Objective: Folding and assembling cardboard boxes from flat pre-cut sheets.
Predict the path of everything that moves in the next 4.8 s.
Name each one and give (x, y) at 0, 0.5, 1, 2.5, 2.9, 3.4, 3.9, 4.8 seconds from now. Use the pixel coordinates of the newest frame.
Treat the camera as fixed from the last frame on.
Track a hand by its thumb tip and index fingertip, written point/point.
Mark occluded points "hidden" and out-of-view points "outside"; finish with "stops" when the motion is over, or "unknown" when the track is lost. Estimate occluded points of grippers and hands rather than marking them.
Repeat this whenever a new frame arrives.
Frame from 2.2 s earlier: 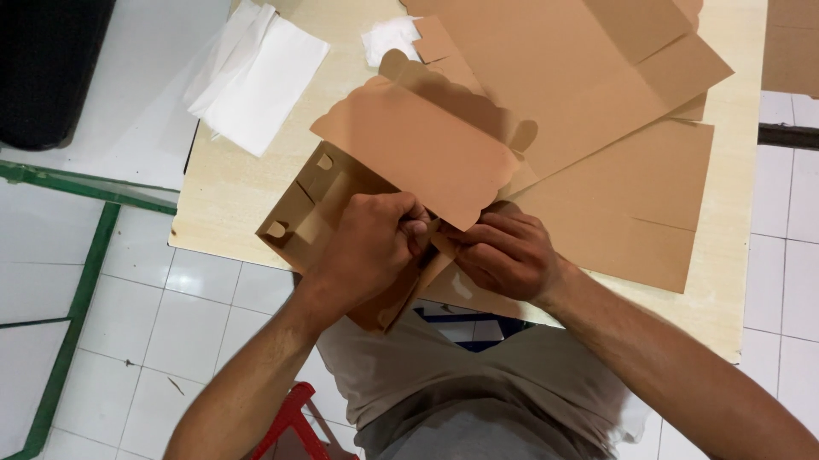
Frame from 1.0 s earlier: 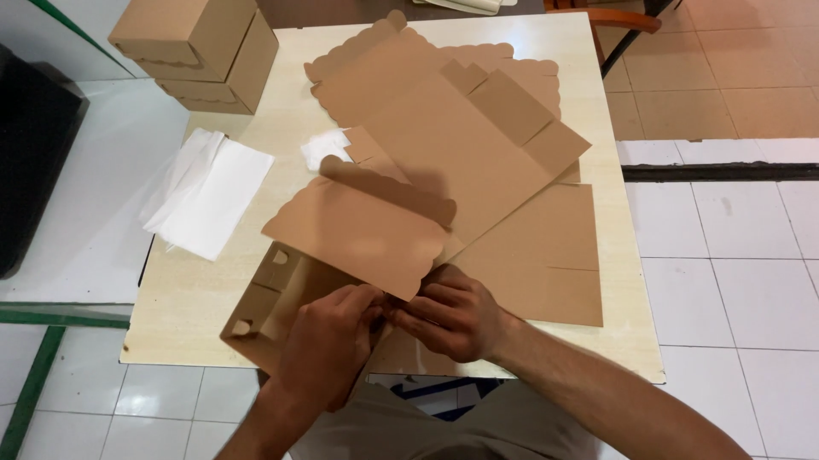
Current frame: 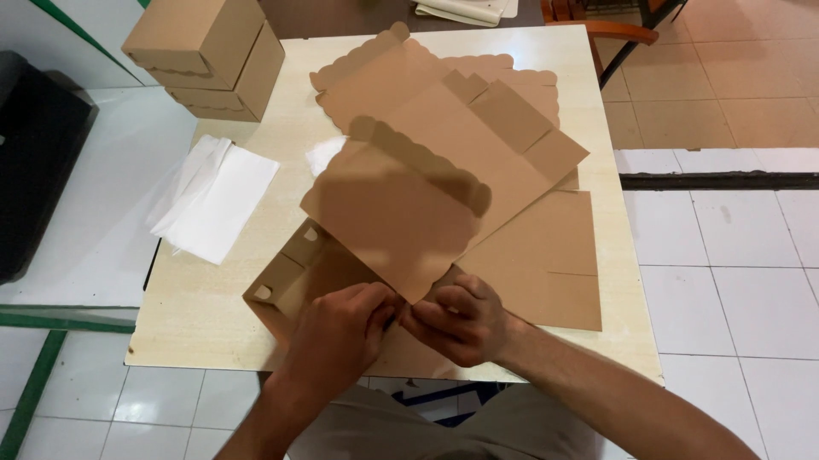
brown cardboard box with scalloped lid: (358, 256) (342, 264) (351, 258) (367, 255) (363, 254) (361, 255) (362, 255) (373, 253)
left hand: (390, 307)/(391, 318) (390, 313)/(384, 314) (389, 308)/(389, 306) (402, 284)/(405, 293) (406, 286)/(404, 295) (405, 286)/(404, 298) (406, 291)/(406, 299) (380, 310)/(388, 318)
right hand: (413, 315)/(404, 317) (393, 313)/(401, 313) (395, 312)/(399, 300) (413, 297)/(414, 298) (412, 296)/(418, 300) (413, 294)/(421, 299) (415, 293)/(416, 299) (420, 299)/(425, 311)

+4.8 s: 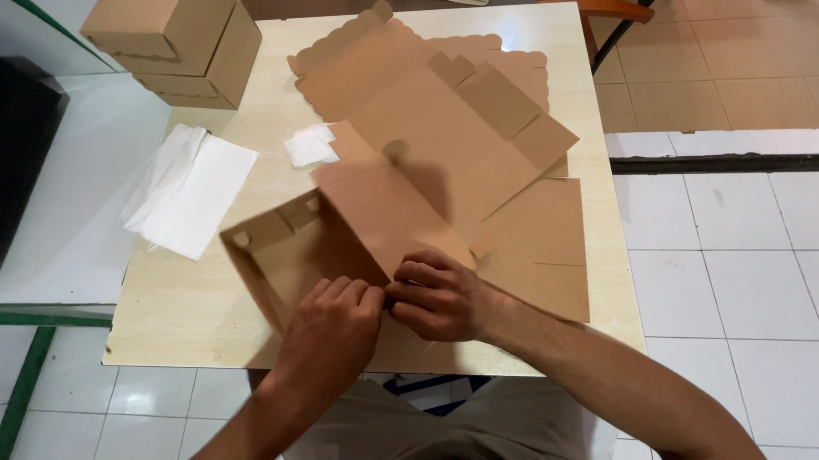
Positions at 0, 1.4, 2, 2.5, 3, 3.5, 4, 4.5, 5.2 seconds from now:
brown cardboard box with scalloped lid: (352, 249) (359, 245) (355, 240) (362, 239) (360, 236) (366, 230) (374, 227) (369, 229) (362, 228)
left hand: (362, 307)/(370, 314) (385, 305)/(383, 299) (372, 311)/(373, 311) (370, 307)/(371, 311) (365, 315)/(368, 320) (366, 312)/(368, 313) (368, 304)/(374, 301) (373, 312)/(381, 305) (370, 309)/(371, 305)
right hand: (399, 298)/(406, 309) (396, 296)/(408, 311) (401, 291)/(395, 306) (406, 290)/(394, 309) (408, 297)/(395, 314) (411, 289)/(399, 312) (411, 284)/(394, 301) (414, 290)/(391, 305) (416, 290)/(390, 300)

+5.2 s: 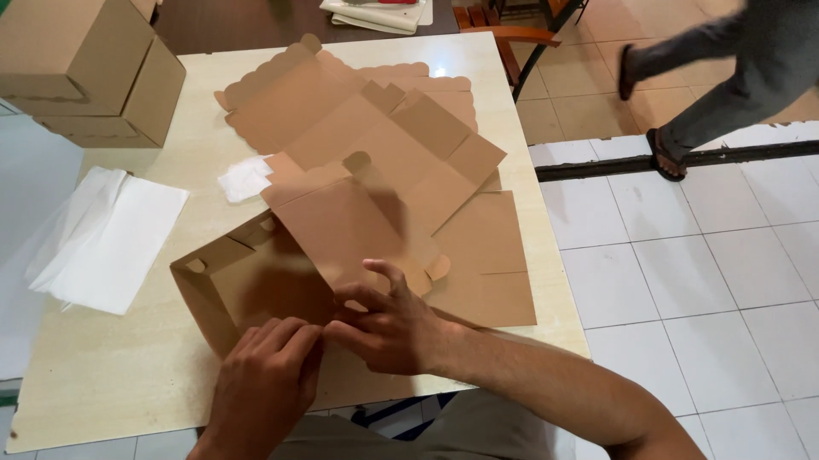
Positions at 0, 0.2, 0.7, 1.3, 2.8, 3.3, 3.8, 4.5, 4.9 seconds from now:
brown cardboard box with scalloped lid: (305, 259) (305, 258) (307, 261) (295, 257) (304, 255) (308, 245) (312, 274) (309, 271) (313, 281)
left hand: (321, 342)/(322, 337) (320, 338)/(314, 345) (245, 333)/(225, 316) (228, 356)/(197, 326) (253, 207)/(265, 208) (236, 223)/(211, 210) (240, 258)/(231, 253) (206, 267)/(216, 262) (215, 268)/(196, 272)
right hand: (365, 317)/(339, 329) (361, 318)/(335, 331) (358, 321)/(325, 324) (347, 310)/(346, 293) (347, 299)/(352, 296) (387, 233)/(389, 234) (397, 219)/(419, 229) (398, 225)/(420, 205) (404, 219)/(433, 228)

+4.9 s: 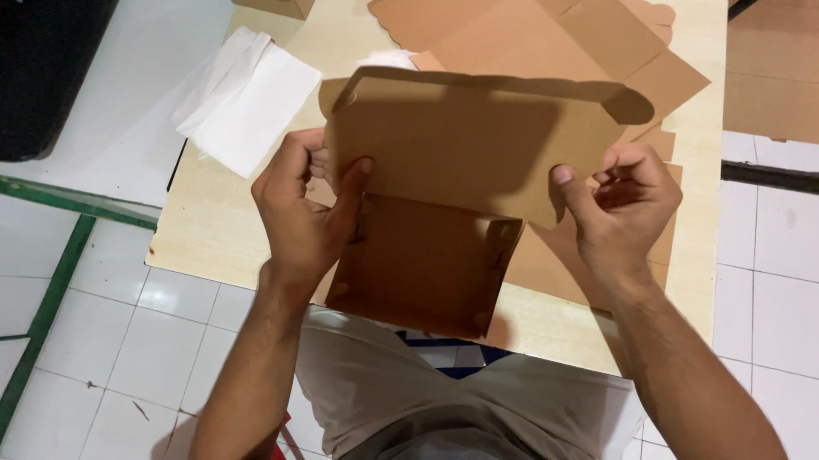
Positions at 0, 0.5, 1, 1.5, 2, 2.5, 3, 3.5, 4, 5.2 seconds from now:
brown cardboard box with scalloped lid: (448, 202) (459, 206) (486, 216) (523, 243) (524, 252) (516, 262) (543, 270) (532, 284) (555, 265) (522, 256)
left hand: (360, 157)/(342, 155) (367, 101)/(347, 89) (384, 108)/(377, 133) (421, 132)/(419, 133) (435, 139)/(431, 118) (430, 150)/(437, 119) (425, 241)/(429, 223) (414, 286)/(432, 292) (432, 317)/(434, 312) (412, 285)/(422, 279)
right hand: (565, 163)/(597, 183) (569, 173)/(610, 199) (619, 161)/(629, 200) (701, 112)/(694, 149) (647, 147)/(689, 142) (613, 135)/(642, 140) (580, 80)/(579, 90) (478, 182)/(464, 155) (468, 309)/(476, 305) (414, 284)/(419, 281)

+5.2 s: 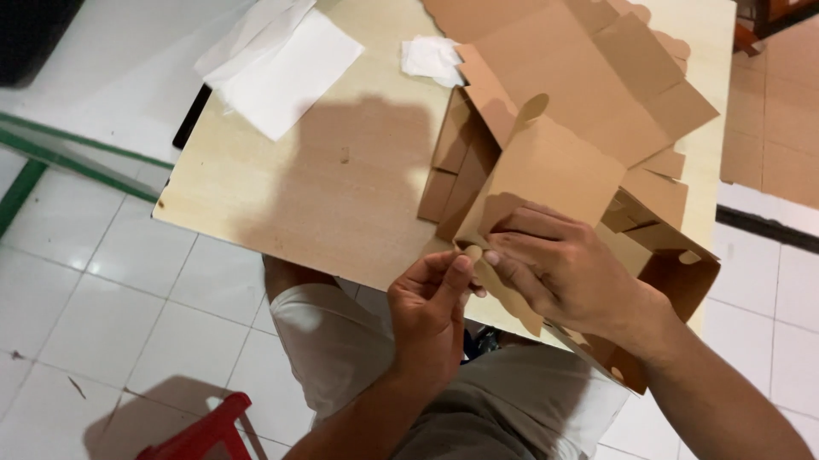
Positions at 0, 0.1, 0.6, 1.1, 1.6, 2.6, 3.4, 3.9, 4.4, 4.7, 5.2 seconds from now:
right hand: (487, 256)/(484, 256) (487, 258)/(483, 251) (487, 260)/(479, 254) (493, 261)/(485, 253) (504, 253)/(502, 251) (489, 250)/(491, 265) (482, 252)/(493, 273) (487, 245)/(494, 266) (479, 248)/(481, 261) (488, 258)/(486, 266) (483, 262)/(478, 259)

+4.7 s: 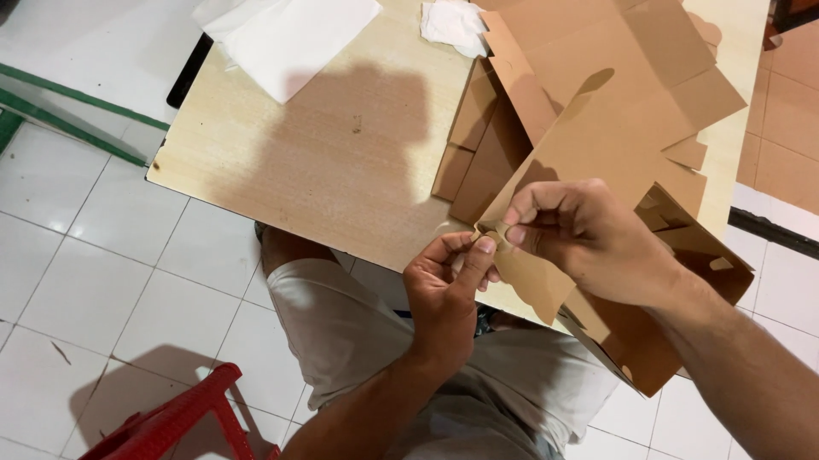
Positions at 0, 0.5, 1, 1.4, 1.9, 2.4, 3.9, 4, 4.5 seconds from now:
left hand: (488, 241)/(486, 248) (488, 244)/(486, 254) (490, 248)/(490, 255) (494, 248)/(493, 257) (503, 254)/(497, 268) (505, 256)/(498, 271) (500, 255)/(486, 247) (493, 256)/(485, 246) (505, 260)/(499, 261)
right hand: (511, 242)/(510, 250) (507, 246)/(501, 243) (503, 250)/(503, 263) (513, 248)/(528, 272) (549, 268)/(530, 273) (531, 266)/(529, 278) (515, 243)/(508, 233) (519, 241)/(512, 235) (522, 275)/(515, 246)

